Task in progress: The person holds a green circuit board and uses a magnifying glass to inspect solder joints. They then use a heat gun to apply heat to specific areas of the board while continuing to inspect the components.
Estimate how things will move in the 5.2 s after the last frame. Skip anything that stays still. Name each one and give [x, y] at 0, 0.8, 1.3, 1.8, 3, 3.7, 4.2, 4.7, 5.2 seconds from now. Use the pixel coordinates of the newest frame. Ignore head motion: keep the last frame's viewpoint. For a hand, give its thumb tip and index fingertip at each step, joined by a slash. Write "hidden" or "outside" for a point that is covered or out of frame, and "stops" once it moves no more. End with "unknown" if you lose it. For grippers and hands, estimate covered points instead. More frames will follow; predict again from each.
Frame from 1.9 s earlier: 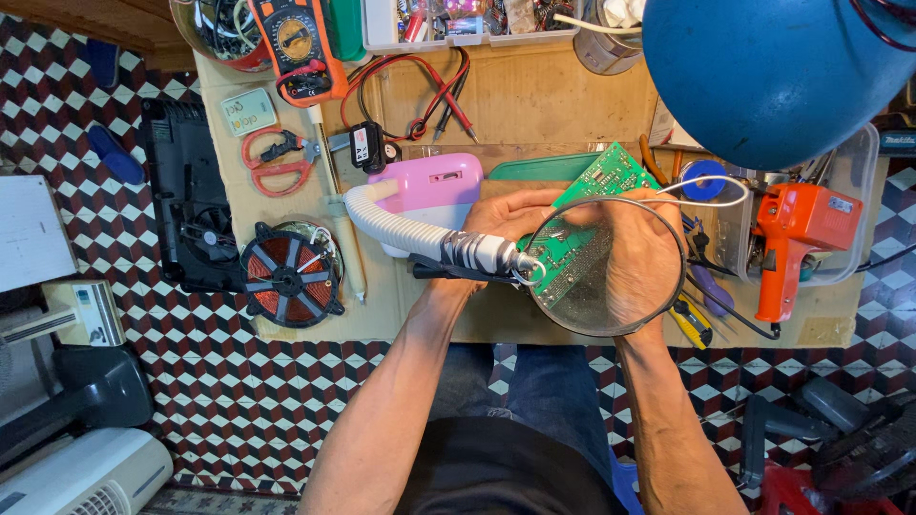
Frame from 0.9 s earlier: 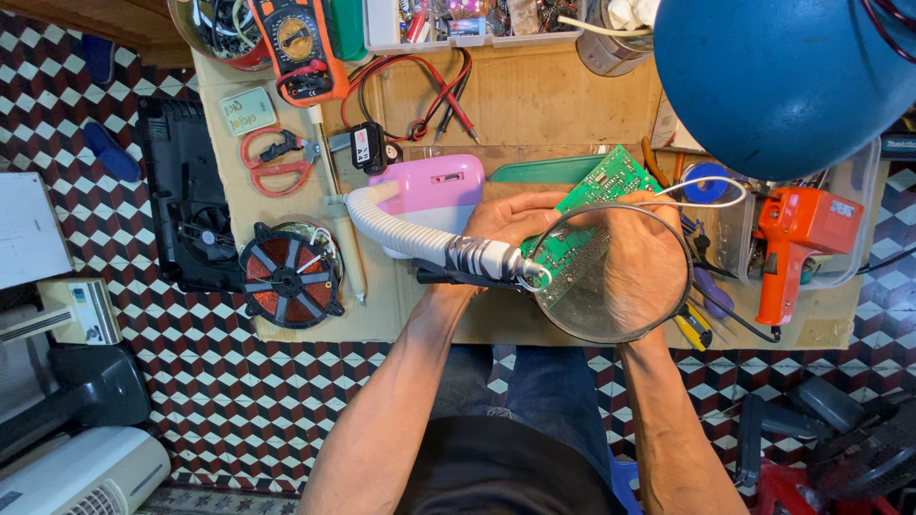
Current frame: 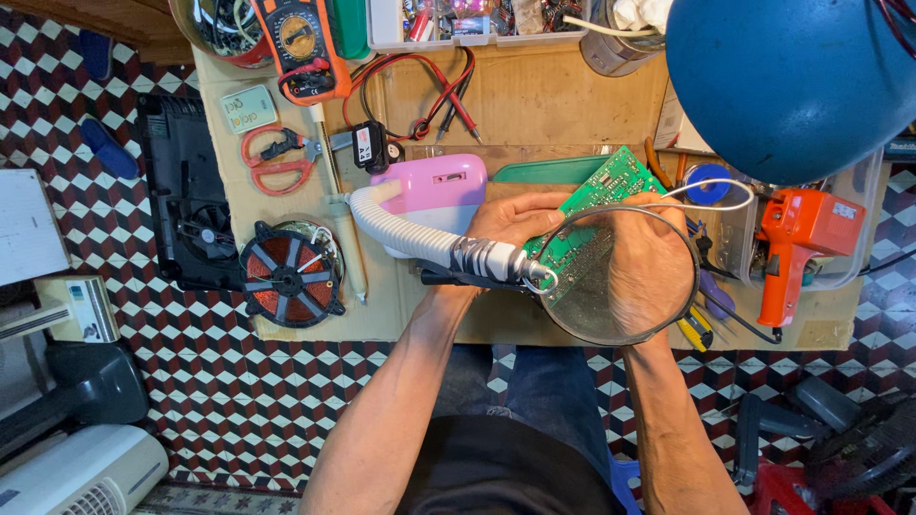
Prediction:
looped white wire: [713, 195] [712, 193] [761, 216] [678, 282] hidden hidden hidden hidden hidden
blue spool of solder wire: [707, 183] [707, 183] [707, 183] [707, 183] [734, 168] [752, 169] [739, 190] [740, 197] [740, 203]
small flat cardboard box: [677, 132] [677, 132] [677, 132] [677, 132] [677, 132] [677, 132] [677, 132] [814, 118] [798, 124]
left hand: [556, 213]/[573, 200] [554, 214]/[572, 199] [554, 212]/[570, 200] [557, 233]/[585, 193] [556, 208]/[582, 188] [562, 212]/[584, 189] [567, 213]/[587, 184] [558, 217]/[583, 193] [562, 226]/[582, 197]
right hand: [601, 224]/[587, 213] [604, 216]/[580, 219] [683, 251]/[676, 241] [661, 317]/[660, 310] [719, 192]/[740, 180] [748, 208]/[755, 204] [750, 182]/[759, 178] [743, 142]/[747, 138] [725, 133]/[744, 130]

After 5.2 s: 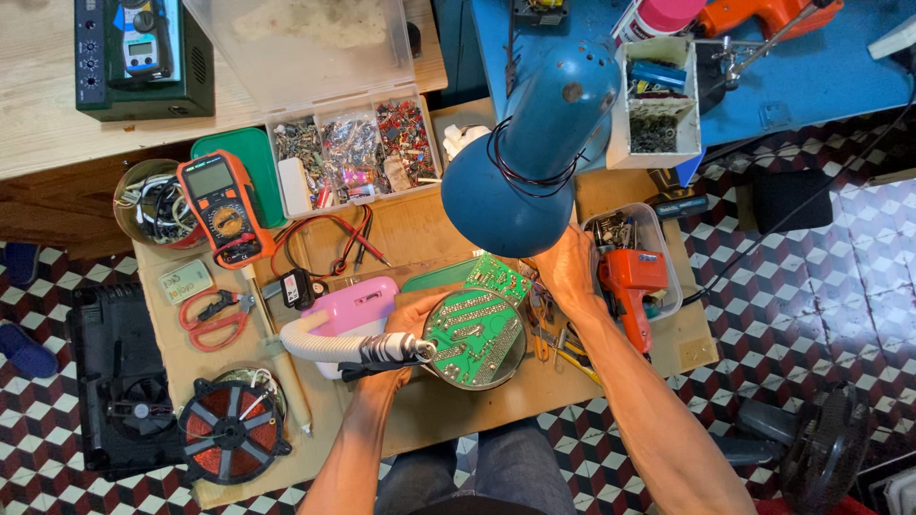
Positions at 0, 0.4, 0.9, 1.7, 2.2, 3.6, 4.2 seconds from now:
orange soldering gun: [631, 279] [631, 279] [630, 269] [691, 293] [624, 244] [615, 241] [614, 241]
left hand: [451, 316]/[462, 294] [442, 318]/[458, 292] [447, 302]/[464, 298] [437, 333]/[449, 294] [435, 329]/[441, 289] stops
right hand: [530, 235]/[540, 231] [561, 246]/[574, 228] [616, 307]/[644, 296] [650, 337]/[654, 320] [593, 269]/[594, 275] [582, 260]/[581, 269] [580, 260]/[580, 260]

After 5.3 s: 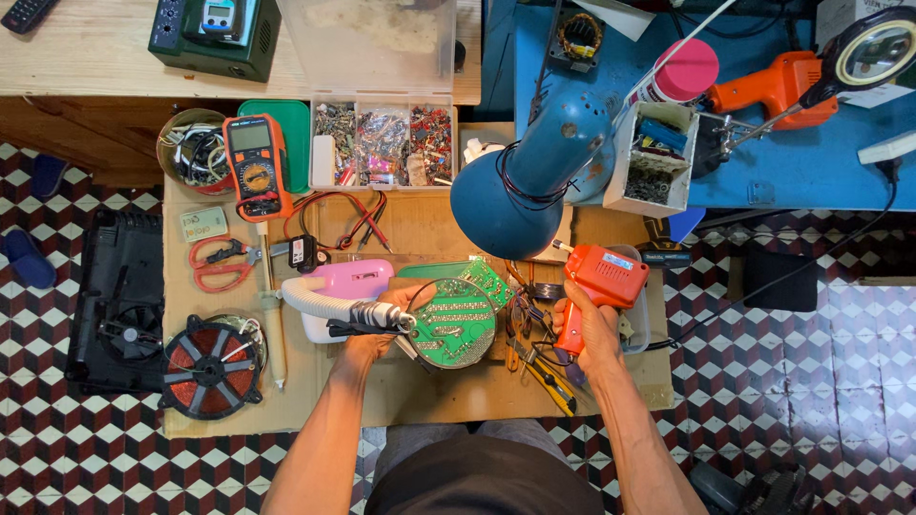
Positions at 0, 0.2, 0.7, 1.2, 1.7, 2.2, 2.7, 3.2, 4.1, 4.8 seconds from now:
orange soldering gun: [601, 280] [602, 280] [601, 281] [600, 280] [604, 283] [748, 262] [712, 178] [780, 271] [552, 330] [542, 321]
left hand: [426, 315]/[440, 283] [426, 313]/[438, 284] [429, 308]/[438, 284] [428, 308]/[439, 284] [426, 313]/[437, 286] [435, 290]/[448, 289] [405, 314]/[440, 284] [423, 310]/[445, 289] [427, 308]/[442, 289] [429, 303]/[442, 290]
right hand: [568, 286]/[566, 291] [569, 285]/[567, 288] [568, 285]/[565, 286] [568, 284]/[565, 285] [569, 287]/[566, 288] [693, 268]/[679, 278] [670, 208]/[673, 226] [719, 273]/[717, 269] [516, 354]/[515, 353] [508, 351]/[507, 345]

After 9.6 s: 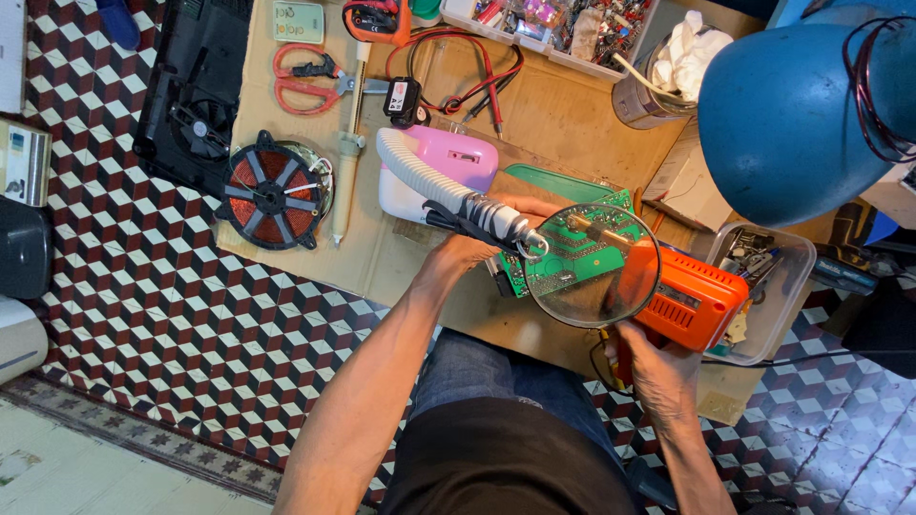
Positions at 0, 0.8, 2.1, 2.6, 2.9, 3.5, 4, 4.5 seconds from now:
orange soldering gun: [680, 300] [679, 299] [675, 303] [677, 307] [705, 322] [719, 326] [687, 315] [677, 311]
left hand: [548, 221]/[562, 214] [545, 242]/[565, 217] [543, 241]/[563, 219] [547, 224]/[562, 216] [547, 223]/[561, 216] [540, 233]/[572, 212] [549, 229]/[573, 215] [550, 228]/[570, 218]
right hand: [621, 320]/[624, 307] [621, 321]/[624, 311] [618, 323]/[621, 315] [617, 326]/[622, 314] [638, 326]/[646, 311] [649, 329]/[655, 315] [623, 332]/[636, 314] [620, 333]/[629, 324]

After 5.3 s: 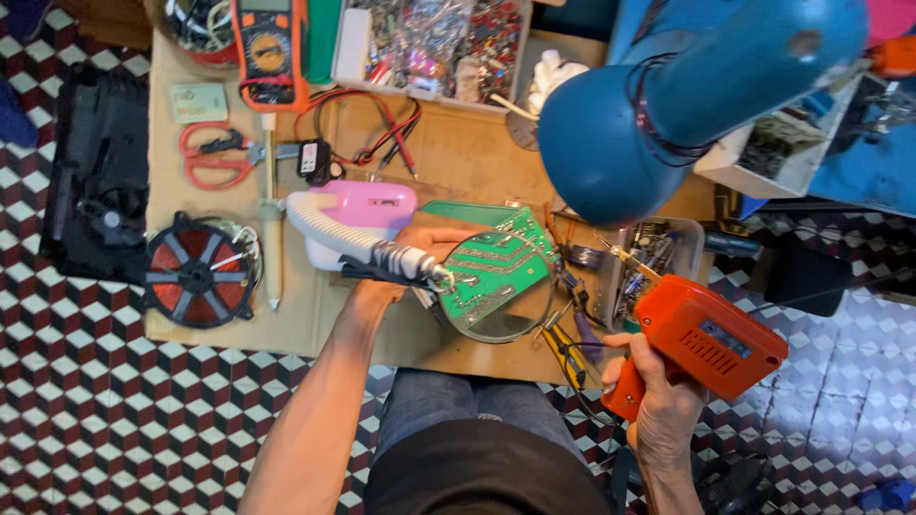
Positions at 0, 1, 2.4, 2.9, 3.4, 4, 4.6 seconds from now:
orange soldering gun: [698, 340] [727, 337] [822, 327] [625, 351] [591, 330] [588, 320] [585, 315]
left hand: [458, 262]/[482, 237] [445, 276]/[482, 237] [455, 256]/[484, 239] [436, 284]/[476, 242] [447, 261]/[480, 242] [455, 275]/[480, 237] [455, 272]/[476, 241]
right hand: [639, 339]/[645, 323] [695, 336]/[668, 322] [743, 318]/[754, 306] [573, 361]/[574, 343] [542, 347]/[545, 340] [543, 345]/[543, 332] [541, 342]/[547, 325]

